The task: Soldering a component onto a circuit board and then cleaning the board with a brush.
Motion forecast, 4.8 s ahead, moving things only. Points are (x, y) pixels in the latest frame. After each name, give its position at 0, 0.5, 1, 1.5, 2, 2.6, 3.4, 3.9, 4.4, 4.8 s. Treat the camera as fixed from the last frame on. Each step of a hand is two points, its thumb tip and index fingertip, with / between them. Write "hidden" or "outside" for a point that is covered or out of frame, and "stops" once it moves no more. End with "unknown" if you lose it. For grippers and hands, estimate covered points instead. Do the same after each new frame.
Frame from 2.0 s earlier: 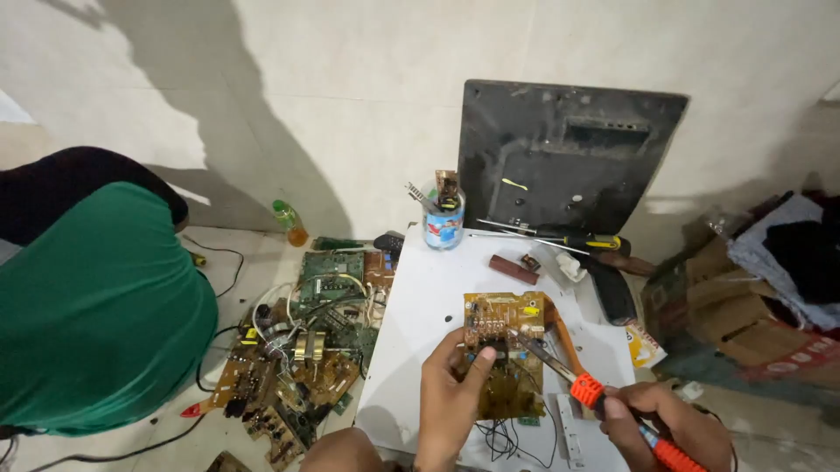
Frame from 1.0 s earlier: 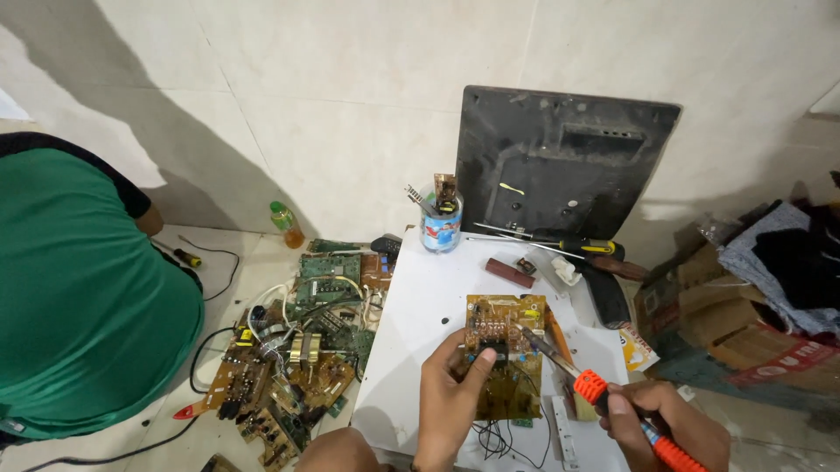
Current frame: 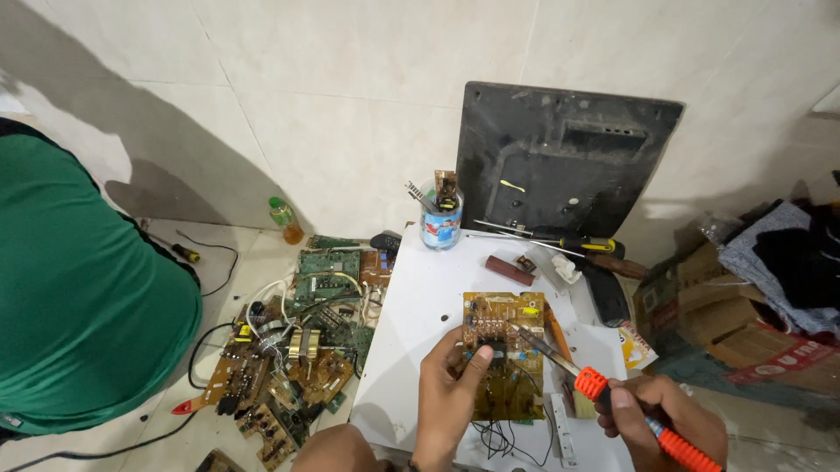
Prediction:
orange soldering iron: (600, 389) (600, 393) (598, 391) (598, 392) (596, 392) (596, 396) (597, 398) (596, 404) stops
right hand: (617, 393)/(626, 418) (620, 398)/(627, 424) (618, 398)/(617, 411) (619, 402)/(623, 422) (613, 400)/(617, 415) (614, 400)/(616, 417) (618, 406)/(619, 418) stops

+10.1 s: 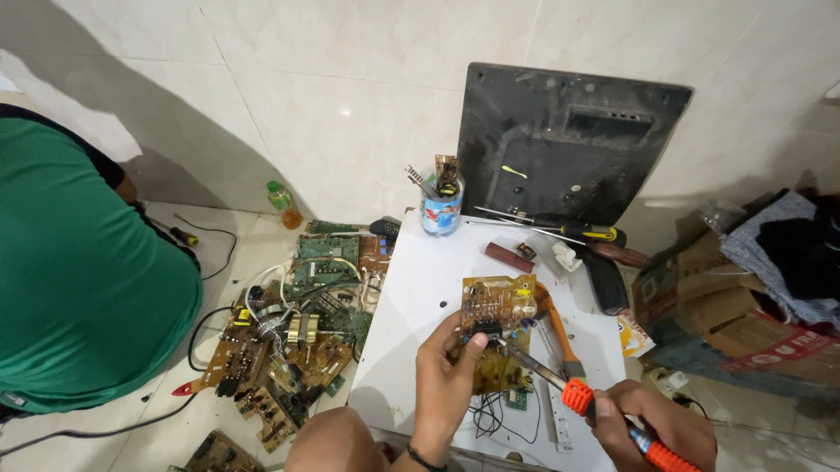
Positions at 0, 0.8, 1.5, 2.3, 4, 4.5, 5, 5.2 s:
brown circuit board with black chip: (497, 333) (485, 322) (476, 305) (479, 306) hidden (178, 401) (235, 351) (247, 356)
orange soldering iron: (585, 403) (598, 360) (595, 362) (589, 367) (645, 351) (624, 344) (650, 371) (650, 371)
smartphone with lit screen: hidden hidden hidden hidden (497, 331) (497, 331) (497, 331) (521, 350)
left hand: (482, 341)/(474, 313) (466, 319)/(457, 302) (450, 315)/(452, 298) (452, 317)/(447, 302) unknown
right hand: (602, 407)/(610, 432) (617, 340)/(618, 359) (591, 322)/(592, 336) (587, 339)/(596, 354) (663, 366)/(650, 358) (642, 356)/(623, 349) (603, 360)/(602, 364) (535, 382)/(560, 367)

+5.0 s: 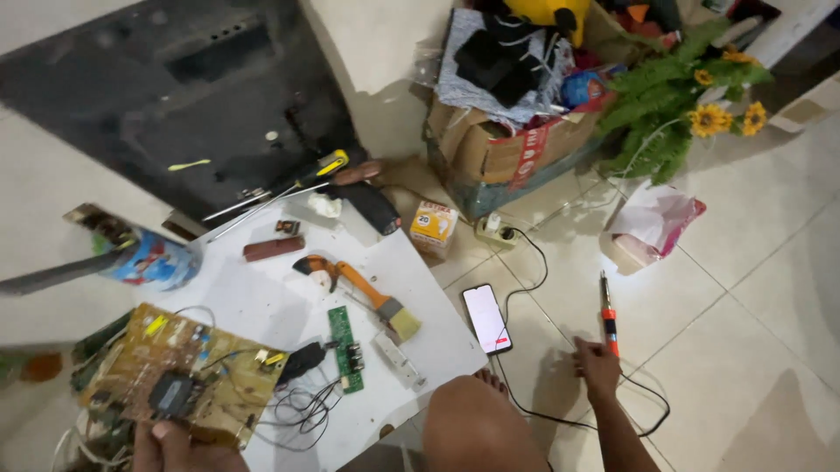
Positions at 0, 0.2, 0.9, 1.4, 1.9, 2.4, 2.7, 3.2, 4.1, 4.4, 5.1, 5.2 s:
brown circuit board with black chip: (186, 380) (202, 383) (217, 379) (191, 404) (217, 406) (326, 360) (364, 359) (404, 366) (419, 371) stops
orange-handled paintbrush: (381, 302) (381, 302) (381, 302) (381, 302) (381, 302) (381, 302) (465, 395) (512, 397) outside outside outside outside
smartphone with lit screen: (486, 319) (489, 351) (487, 343) (432, 443) (432, 443) hidden hidden hidden hidden hidden hidden hidden
left hand: (171, 449)/(160, 414) (180, 427)/(168, 392) (184, 428)/(188, 402) (158, 451)/(164, 429) (186, 444)/(193, 420) (295, 386)/(304, 361) (332, 381)/(338, 358) (371, 381)/(379, 355) (393, 391)/(388, 359) stops
right hand: (576, 348)/(575, 353) (512, 376)/(535, 359) (496, 370)/(509, 351) (522, 317)/(522, 306) (363, 354)/(364, 334) (485, 371)/(492, 361) (496, 369)/(515, 356) (544, 388)/(556, 378) (456, 451)/(440, 425) outside/(428, 448) outside/(419, 455) outside/(435, 449)

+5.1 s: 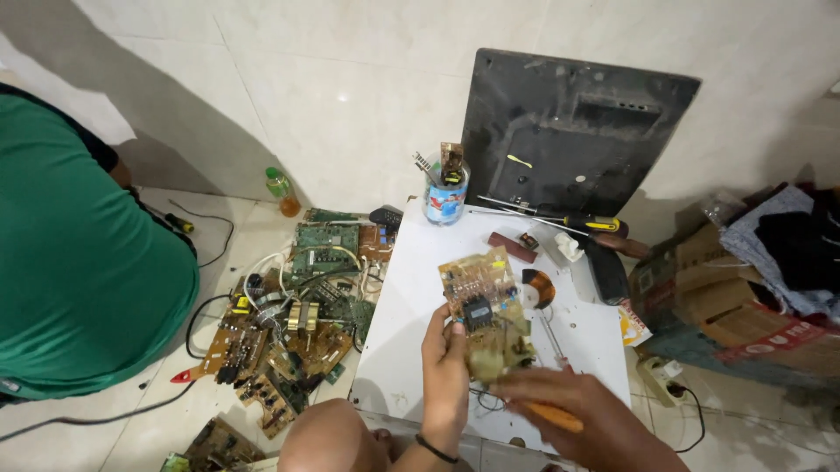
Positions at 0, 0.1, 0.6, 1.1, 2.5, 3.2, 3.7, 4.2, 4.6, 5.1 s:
brown circuit board with black chip: (486, 312) (484, 313) (483, 309) (483, 308) (481, 309) (499, 315) (509, 313) (512, 313) (520, 319) (521, 321)
orange-handled paintbrush: (524, 395) (554, 390) (562, 383) (570, 369) (605, 360) (618, 343) (620, 333) (612, 328) (611, 328) (606, 324)
left hand: (459, 329)/(459, 303) (459, 331)/(460, 302) (456, 327)/(456, 299) (454, 326)/(456, 298) (454, 329)/(453, 301) (466, 324)/(469, 300) (475, 316)/(479, 293) (477, 319)/(479, 296) (485, 320)/(492, 296) (486, 320)/(492, 297)
right hand: (524, 413)/(497, 384) (531, 405)/(512, 380) (544, 391)/(528, 366) (558, 379)/(542, 354) (570, 371)/(564, 351) (571, 355)/(564, 329) (565, 337)/(557, 315) (572, 341)/(555, 321) (573, 325)/(566, 297) (566, 328)/(562, 297)

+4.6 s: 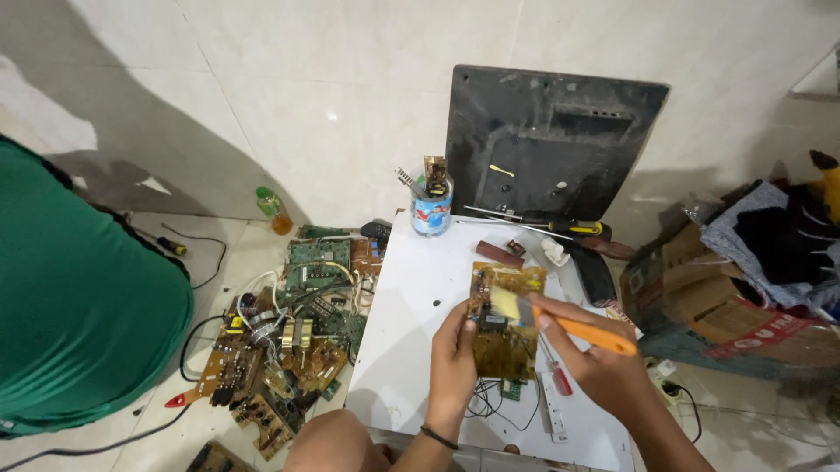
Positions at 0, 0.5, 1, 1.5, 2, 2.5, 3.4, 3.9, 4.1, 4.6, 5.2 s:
orange-handled paintbrush: (559, 323) (554, 319) (567, 313) (582, 299) (549, 343) (570, 312) (539, 335) (556, 320) (560, 320) (546, 323) (550, 328)
right hand: (552, 324)/(544, 297) (546, 327)/(540, 297) (552, 318)/(547, 291) (564, 312)/(560, 278) (545, 345)/(527, 325) (556, 323)/(549, 294) (535, 346)/(522, 316) (543, 335)/(532, 296) (547, 327)/(538, 296) (531, 332)/(526, 302) (534, 348)/(522, 313)

